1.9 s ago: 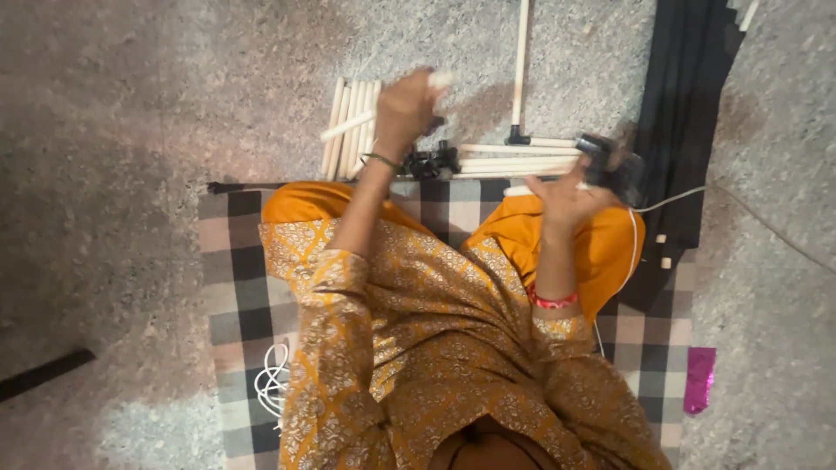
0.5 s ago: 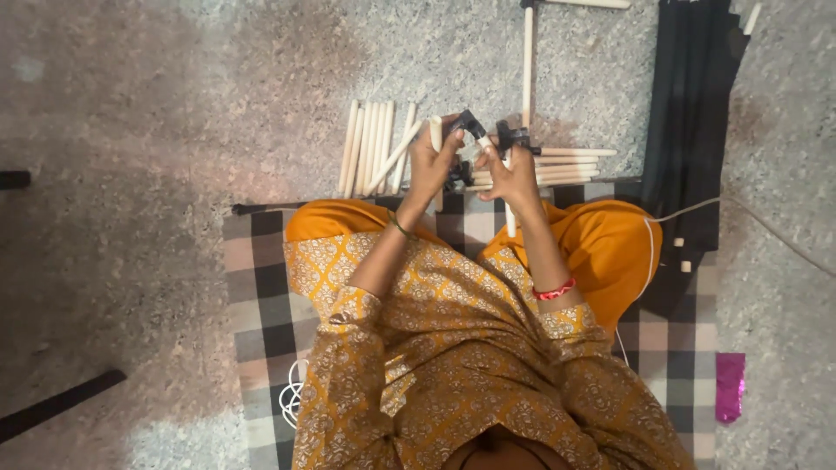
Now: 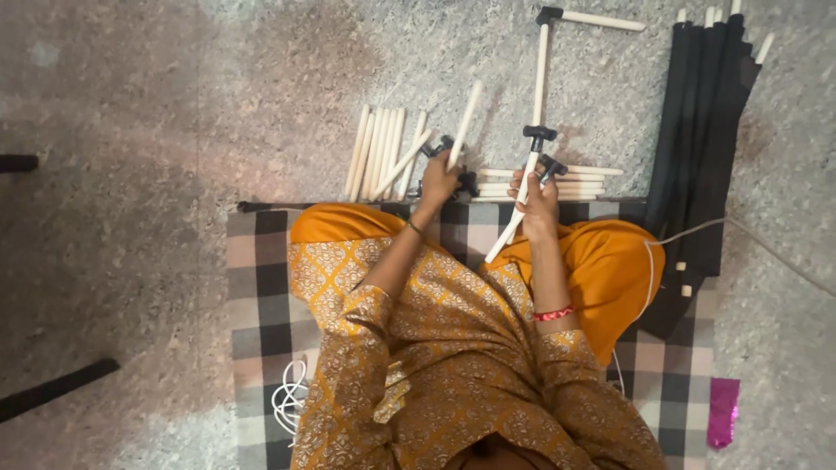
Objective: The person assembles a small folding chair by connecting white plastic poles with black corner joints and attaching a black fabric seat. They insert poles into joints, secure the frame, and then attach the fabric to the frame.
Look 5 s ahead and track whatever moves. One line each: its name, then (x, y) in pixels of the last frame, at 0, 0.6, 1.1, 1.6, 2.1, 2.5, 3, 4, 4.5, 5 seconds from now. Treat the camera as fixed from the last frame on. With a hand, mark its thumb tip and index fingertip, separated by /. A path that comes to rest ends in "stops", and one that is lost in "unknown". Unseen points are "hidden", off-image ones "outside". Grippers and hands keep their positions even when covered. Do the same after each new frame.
long white pole: (464, 127) (482, 157) (493, 147) (493, 147) (493, 147) (493, 147) (500, 137) (441, 177) (438, 191) (441, 183)
short white pole with black joint: (526, 180) (531, 193) (496, 199) (460, 170) (467, 180) (462, 180) (455, 163) (404, 127) (404, 130) (403, 118)
short white pole: (511, 227) (507, 233) (491, 239) (497, 232) (495, 233) (508, 237) (500, 236) (498, 264) (481, 280) (481, 268)
black corner joint: (551, 167) (556, 180) (523, 185) (527, 190) (529, 188) (531, 179) (511, 169) (491, 218) (495, 212) (494, 200)
left hand: (458, 165)/(454, 152) (488, 188)/(475, 166) (498, 186)/(500, 171) (474, 166)/(477, 164) (480, 173)/(488, 173) (473, 167)/(477, 163) (460, 146)/(458, 130) (408, 116)/(402, 94) (408, 118)/(406, 98) (408, 108)/(402, 85)
right hand: (531, 173)/(527, 168) (537, 186)/(538, 174) (503, 189)/(501, 187) (504, 199)/(501, 211) (510, 198)/(508, 194) (515, 189)/(511, 184) (491, 186)/(504, 178) (473, 236)/(474, 210) (467, 236)/(464, 213) (465, 219)/(461, 199)

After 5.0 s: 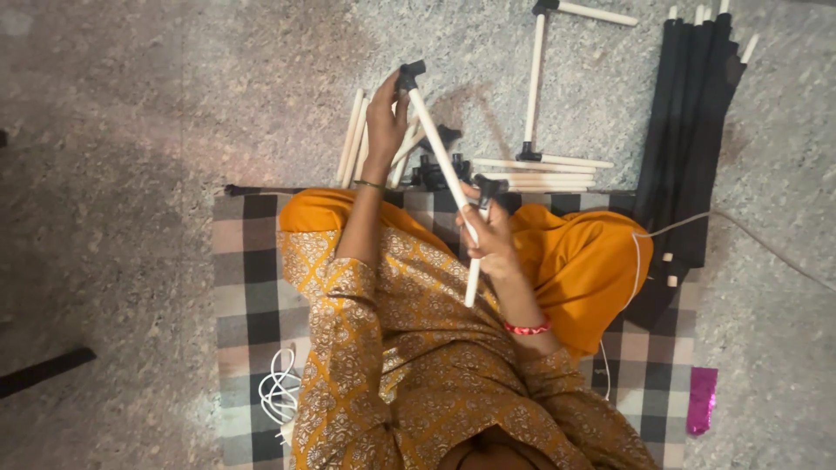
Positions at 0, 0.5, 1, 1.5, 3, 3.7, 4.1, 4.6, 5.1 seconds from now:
long white pole: (445, 167) (470, 156) (471, 158) (396, 173) (419, 166) (456, 156) (406, 115) (409, 109) (412, 112)
short white pole with black joint: (398, 104) (406, 86) (414, 91) (392, 94) (407, 98) (431, 73) hidden hidden hidden
short white pole: (477, 258) (495, 253) (495, 251) (494, 244) (444, 270) (471, 215) (484, 202) (501, 226) (486, 224)
black corner joint: (491, 189) (514, 173) (513, 175) (519, 175) (440, 205) (474, 171) (481, 178) (463, 217) (484, 205)
left hand: (404, 94)/(398, 70) (407, 99)/(404, 73) (414, 107)/(408, 90) (404, 104)/(405, 89) (403, 100)/(405, 87) (433, 111)/(435, 98) (410, 117)/(415, 98) (416, 118)/(415, 93) (429, 129)/(413, 90)
right hand: (461, 208)/(457, 188) (497, 201)/(486, 175) (506, 215)/(487, 174) (511, 223)/(490, 180) (421, 225)/(410, 222) (458, 186)/(445, 194) (471, 196)/(475, 186) (466, 226)/(466, 214) (469, 214)/(474, 203)

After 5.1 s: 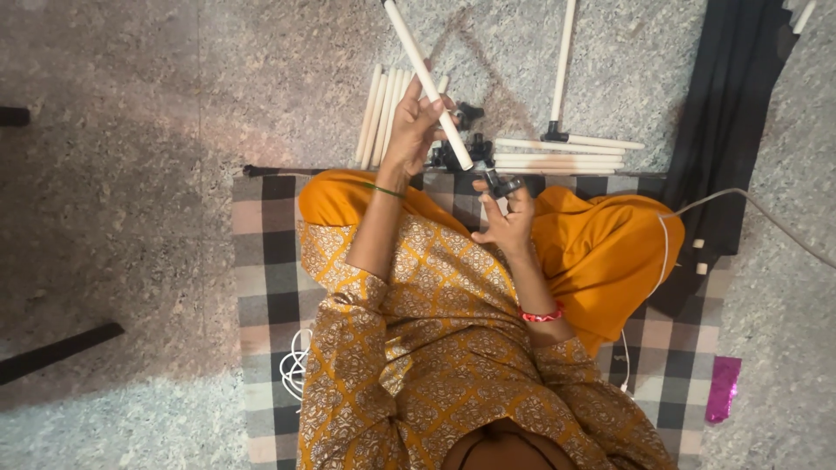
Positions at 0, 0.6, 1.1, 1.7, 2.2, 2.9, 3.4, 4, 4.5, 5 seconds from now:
long white pole: (428, 85) (440, 88) (457, 87) (454, 67) (447, 50) (427, 9) outside outside outside outside
short white pole with black joint: hidden hidden (424, 25) (405, 28) hidden hidden hidden hidden hidden outside
short white pole: (503, 205) (492, 207) (469, 201) (479, 185) (491, 190) (449, 133) (443, 116) (422, 125) (405, 132) (399, 136)
black corner joint: (502, 185) (488, 188) (492, 188) (507, 159) (502, 142) (445, 109) (440, 93) (444, 100) (420, 106) (419, 110)
left hand: (447, 104)/(430, 61) (458, 111)/(438, 67) (474, 117)/(455, 65) (474, 89)/(446, 41) (468, 70)/(456, 37) outside outside outside/(433, 6) (422, 2)/(428, 13) (415, 5)/(421, 23)
right hand: (485, 194)/(490, 184) (471, 197)/(479, 190) (471, 194)/(480, 189) (529, 176)/(500, 170) (492, 176)/(492, 160) (443, 123)/(443, 105) (426, 108)/(431, 110) (432, 121)/(437, 121) (461, 129)/(464, 105) (684, 117)/(696, 107)

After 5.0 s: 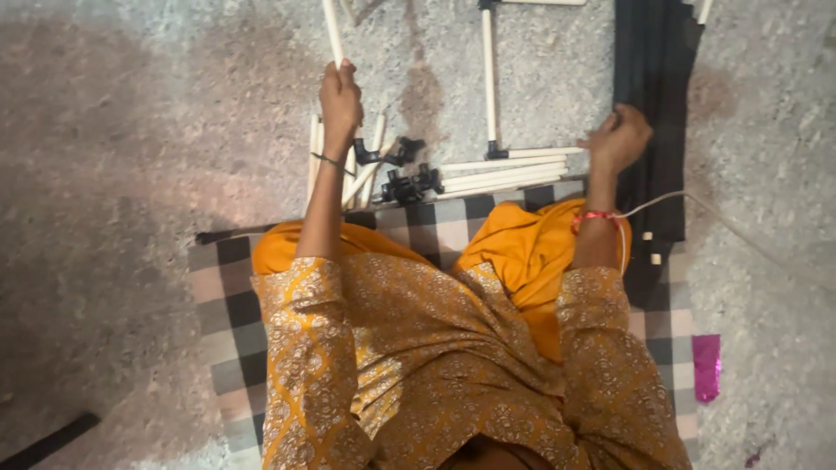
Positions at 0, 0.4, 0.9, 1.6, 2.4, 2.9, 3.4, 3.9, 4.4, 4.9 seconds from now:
long white pole: (337, 50) (335, 49) (327, 49) (358, 52) (350, 57) (350, 58) (353, 60) (362, 65) (401, 73) (417, 120)
short white pole with black joint: (346, 10) (348, 5) (343, 5) (386, 4) (389, 2) (393, 4) (390, 6) (392, 9) (415, 0) outside
short white pole: (351, 180) (349, 178) (346, 180) (350, 182) (338, 187) (336, 188) (342, 187) (340, 190) (307, 193) (257, 198)
black corner joint: (366, 154) (361, 152) (353, 151) (355, 154) (344, 161) (340, 165) (345, 163) (345, 168) (365, 182) (353, 195)
black fabric seat with rods: (657, 117) (662, 113) (660, 114) (589, 95) (585, 93) (592, 90) (607, 97) (618, 98) (571, 101) (508, 117)
left hand: (344, 63)/(353, 76) (341, 62)/(349, 76) (334, 63)/(343, 76) (362, 64)/(369, 77) (353, 70)/(359, 83) (354, 74)/(359, 87) (358, 74)/(357, 85) (367, 86)/(357, 82) (401, 105)/(395, 103) (399, 168)/(395, 151)
right hand: (611, 120)/(619, 109) (652, 160)/(672, 155) (685, 143)/(699, 142) (636, 110)/(646, 98) (639, 110)/(646, 97) (657, 103)/(665, 88) (670, 77)/(681, 59) (680, 63)/(699, 49) (596, 99)/(602, 76) (514, 67)/(521, 32)

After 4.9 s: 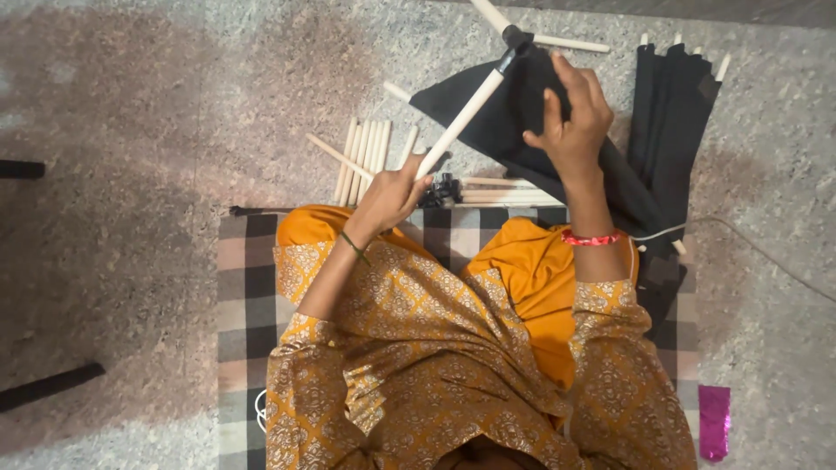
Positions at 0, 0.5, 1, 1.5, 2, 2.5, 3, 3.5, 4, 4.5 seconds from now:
long white pole: (451, 133) (397, 172) (388, 177) (389, 190) (460, 126) (387, 155) (426, 119) (425, 105) (418, 95) (410, 87)
short white pole with black joint: (491, 17) (455, 49) (440, 51) (457, 45) (441, 49) (401, 62) (375, 70) (386, 82) (380, 91) (377, 87)
short white pole: (340, 157) (340, 157) (340, 157) (340, 157) (340, 157) (340, 157) (340, 157) (312, 192) (308, 156) (377, 178)
black corner joint: (382, 196) (363, 208) (354, 216) (344, 224) (363, 234) (374, 241) (429, 210) (443, 194) (436, 166) (423, 154)
black fabric seat with rods: (536, 131) (518, 163) (528, 167) (530, 187) (548, 185) (539, 125) (504, 121) stops
left hand: (428, 176)/(426, 160) (481, 128)/(479, 78) (468, 121)/(472, 88) (490, 133)/(484, 97) (470, 98)/(464, 71) (416, 16)/(418, 31) (419, 26)/(424, 35) (326, 190)/(331, 187) (367, 159)/(366, 151) (415, 191)/(410, 179)
right hand: (547, 92)/(557, 60) (515, 134)/(519, 112) (510, 148)/(521, 125) (522, 144)/(521, 131) (501, 127)/(499, 101) (480, 165)/(480, 149) (421, 220)/(431, 178) (442, 203)/(439, 171) (438, 174)/(430, 145) (426, 154)/(417, 135)

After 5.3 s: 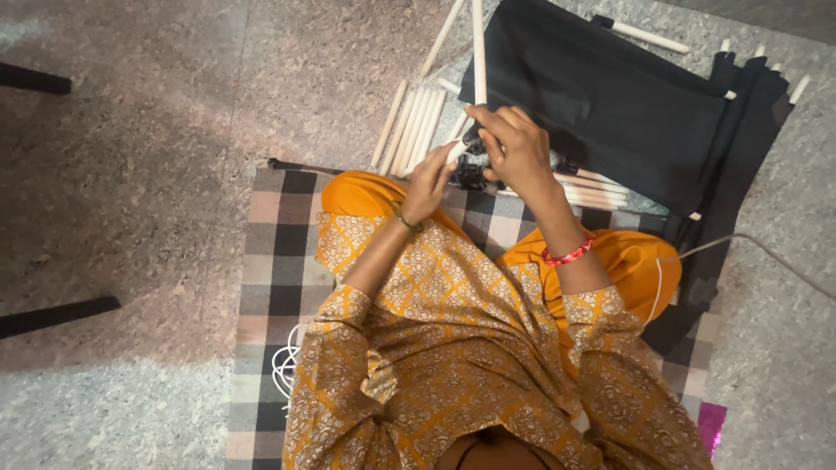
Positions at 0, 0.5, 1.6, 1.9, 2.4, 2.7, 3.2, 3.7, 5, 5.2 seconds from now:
long white pole: (478, 46) (473, 48) (474, 48) (481, 45) (475, 43) (468, 43) (465, 45) (444, 40) stops
short white pole with black joint: (443, 35) (444, 25) (436, 23) (437, 26) (435, 21) (435, 12) (435, 0) outside (425, 5) (426, 3)
short white pole: (453, 154) (452, 160) (451, 162) (452, 164) (448, 166) (445, 154) hidden hidden (416, 154) (419, 153)
black corner joint: (475, 136) (464, 142) (472, 133) (479, 129) (475, 131) (458, 128) (446, 130) (429, 127) stops
black fabric seat with rods: (598, 104) (598, 104) (598, 104) (598, 104) (598, 104) (598, 104) (598, 104) (599, 80) (602, 97) (598, 95)
bunch of short white poles: (410, 129) (410, 129) (410, 129) (400, 121) (371, 117) (364, 112) (365, 119) stops
left hand: (456, 161)/(459, 140) (463, 159)/(463, 138) (438, 141)/(434, 138) (410, 123)/(407, 124) (386, 118)/(358, 92) (371, 116)/(347, 92) (445, 89)/(441, 82) (434, 89)/(448, 87) stops
right hand: (480, 130)/(469, 106) (472, 148)/(462, 113) (469, 148)/(474, 119) (478, 144)/(483, 114) (470, 147)/(476, 118) (452, 144)/(459, 112) (445, 149)/(445, 118) (556, 148)/(556, 139) (566, 157)/(563, 144) (561, 154)/(556, 141)

